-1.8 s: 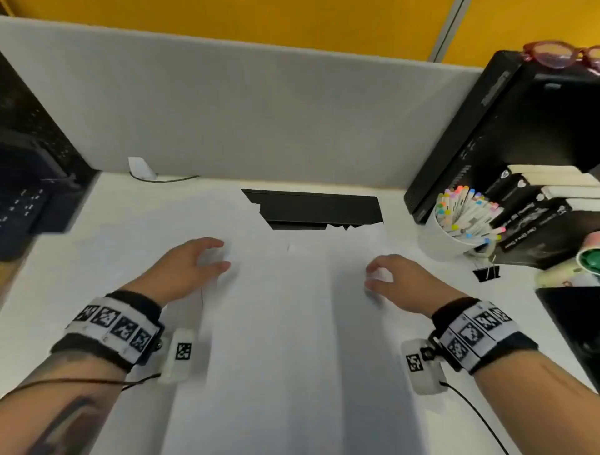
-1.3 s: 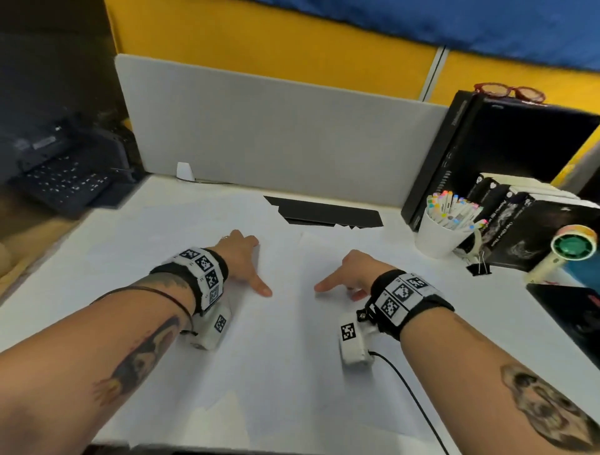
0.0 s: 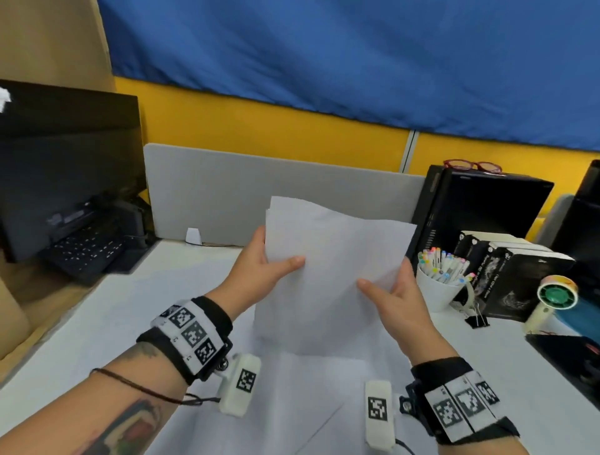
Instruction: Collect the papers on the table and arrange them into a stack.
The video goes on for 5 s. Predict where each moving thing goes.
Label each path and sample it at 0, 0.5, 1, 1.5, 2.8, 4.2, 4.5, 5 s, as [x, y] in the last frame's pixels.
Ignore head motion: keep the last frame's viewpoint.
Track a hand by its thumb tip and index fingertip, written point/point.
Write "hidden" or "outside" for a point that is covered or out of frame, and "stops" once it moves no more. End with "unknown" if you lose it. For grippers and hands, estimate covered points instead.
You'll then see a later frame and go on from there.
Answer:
stack of white paper sheets: [330, 280] [370, 295] [331, 328] [308, 320] [340, 331] [326, 295] [319, 295] [302, 281]
left hand: [300, 258]/[283, 228] [273, 290]/[250, 271] [225, 315]/[182, 296] [233, 300]/[224, 293] [234, 295]/[231, 283] [248, 279]/[255, 295] [236, 260]/[252, 270] [264, 269]/[262, 258]
right hand: [363, 282]/[378, 255] [409, 310]/[407, 303] [365, 328]/[361, 323] [350, 326]/[347, 318] [365, 323]/[364, 306] [367, 307]/[363, 293] [366, 307]/[361, 294] [361, 308]/[364, 296]

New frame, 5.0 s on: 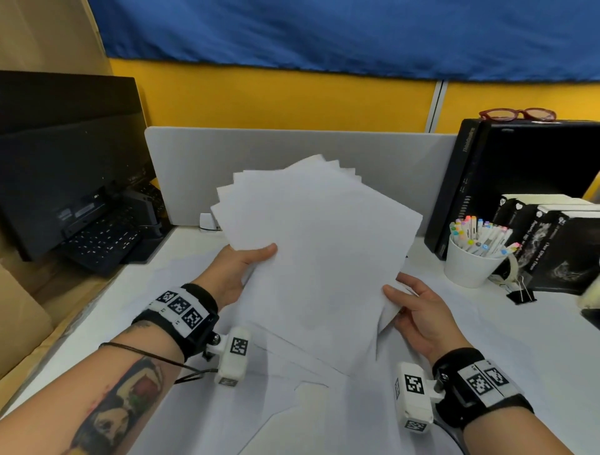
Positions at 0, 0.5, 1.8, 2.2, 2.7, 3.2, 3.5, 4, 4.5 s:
stack of white paper sheets: [319, 263] [312, 302] [314, 300] [340, 259] [372, 192] [359, 252] [354, 272] [342, 322] [350, 328]
left hand: [275, 253]/[274, 241] [249, 300]/[244, 295] [287, 294]/[271, 271] [307, 263]/[301, 228] [322, 190]/[290, 126] [312, 245]/[301, 221] [314, 260]/[317, 257] [286, 302]/[284, 289] [308, 325]/[307, 321]
right hand: [386, 289]/[389, 275] [405, 301]/[397, 299] [366, 323]/[379, 309] [383, 265]/[388, 241] [416, 222]/[438, 179] [401, 252]/[395, 248] [394, 260]/[386, 252] [461, 339]/[521, 327] [462, 381]/[511, 352]

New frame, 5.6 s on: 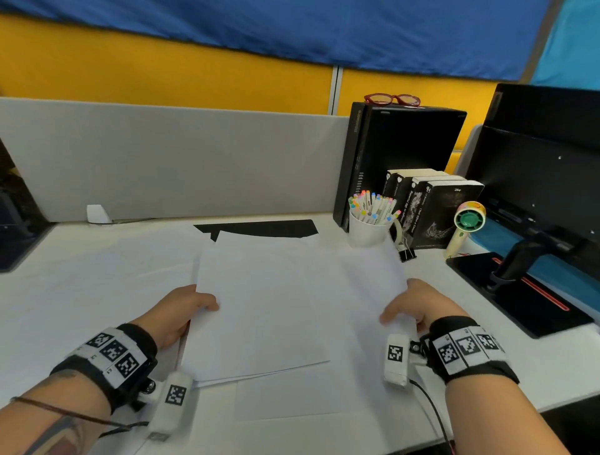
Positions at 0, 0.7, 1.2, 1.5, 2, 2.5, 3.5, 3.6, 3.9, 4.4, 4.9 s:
stack of white paper sheets: [260, 308] [259, 327] [265, 316] [263, 317] [254, 315] [251, 326] [275, 313] [274, 313] [272, 316] [272, 317] [275, 309]
few white paper sheets: [366, 300] [311, 203] hidden hidden hidden hidden hidden hidden hidden hidden hidden
fanned bunch of white sheets: hidden hidden hidden [342, 322] [343, 237] [327, 228] hidden hidden hidden hidden hidden
left hand: [214, 311]/[220, 304] [202, 294]/[214, 299] [224, 310]/[225, 302] [225, 309]/[224, 301] [222, 311]/[223, 302] [200, 274]/[218, 289] [203, 283]/[210, 278] [201, 284]/[204, 271] [198, 275]/[207, 279] [221, 276]/[223, 285] [205, 267]/[203, 288]
right hand: [375, 325]/[394, 303] [338, 247]/[351, 223] [341, 285]/[364, 275] [336, 289]/[344, 291] [399, 255]/[393, 237] [375, 262]/[380, 252] [376, 294]/[378, 277] [378, 293]/[379, 279] [355, 306]/[357, 295] [340, 294]/[348, 292] [340, 278]/[344, 282]

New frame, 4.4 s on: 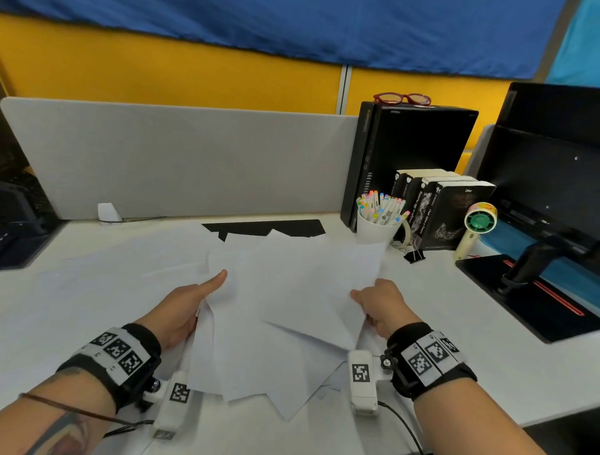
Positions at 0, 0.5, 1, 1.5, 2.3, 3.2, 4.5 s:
stack of white paper sheets: [279, 317] [283, 309] [258, 301] [261, 306] [258, 311] [292, 165] [283, 229]
left hand: [229, 276]/[231, 284] [213, 265]/[210, 286] [227, 289]/[224, 277] [218, 283]/[219, 280] [224, 289]/[223, 282] [234, 189]/[236, 158] [247, 235]/[248, 218]
right hand: [347, 295]/[356, 293] [347, 279]/[352, 283] [309, 305]/[326, 279] [357, 266]/[355, 270] [315, 311]/[321, 323] [342, 195]/[366, 162] [339, 220]/[332, 203]

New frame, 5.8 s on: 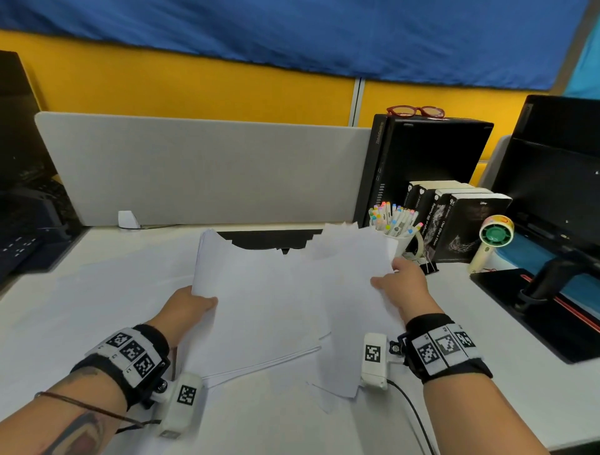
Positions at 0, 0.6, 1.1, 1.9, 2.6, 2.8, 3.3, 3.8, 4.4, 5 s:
stack of white paper sheets: [261, 310] [251, 311] [247, 311] [254, 341] [274, 324] [273, 324] [281, 327] [277, 325] [268, 323] [267, 323]
fanned bunch of white sheets: [349, 296] [339, 300] [354, 225] [300, 236] hidden hidden hidden hidden hidden hidden
left hand: [215, 301]/[211, 300] [216, 302]/[210, 300] [216, 303]/[211, 300] [208, 272]/[226, 284] [227, 333]/[225, 311] [227, 335]/[225, 312] [197, 272]/[199, 298] [235, 313]/[226, 307] [233, 317]/[222, 308] [229, 303]/[221, 302]
right hand: [374, 284]/[381, 280] [370, 296]/[374, 286] [401, 248]/[399, 236] [340, 273]/[342, 262] [343, 304]/[355, 287] [346, 308]/[351, 290] [382, 283]/[381, 293] [345, 301]/[358, 300] [326, 298]/[332, 303] [345, 305]/[359, 303]

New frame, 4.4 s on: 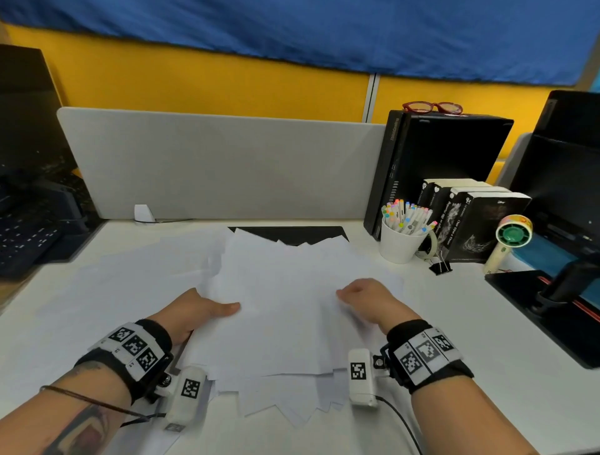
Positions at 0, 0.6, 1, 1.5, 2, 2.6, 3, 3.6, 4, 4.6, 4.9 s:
stack of white paper sheets: [279, 317] [278, 318] [282, 321] [299, 270] [319, 228] [319, 230] [318, 237] [309, 227] [305, 212] [292, 219] [271, 238]
left hand: [246, 310]/[235, 301] [243, 296]/[234, 296] [241, 276]/[248, 291] [256, 276]/[249, 254] [259, 249]/[254, 211] [270, 245]/[270, 219] [270, 234]/[272, 209] [281, 207]/[280, 156] [236, 200]/[227, 180] [237, 227]/[226, 215] [226, 234]/[211, 229]
right hand: [337, 295]/[343, 299] [356, 302]/[371, 300] [349, 294]/[350, 297] [346, 268]/[375, 240] [379, 243]/[379, 213] [377, 234]/[382, 214] [375, 242]/[375, 217] [359, 202]/[350, 193] [391, 220]/[389, 198] [333, 267]/[362, 215] [341, 325]/[352, 217]

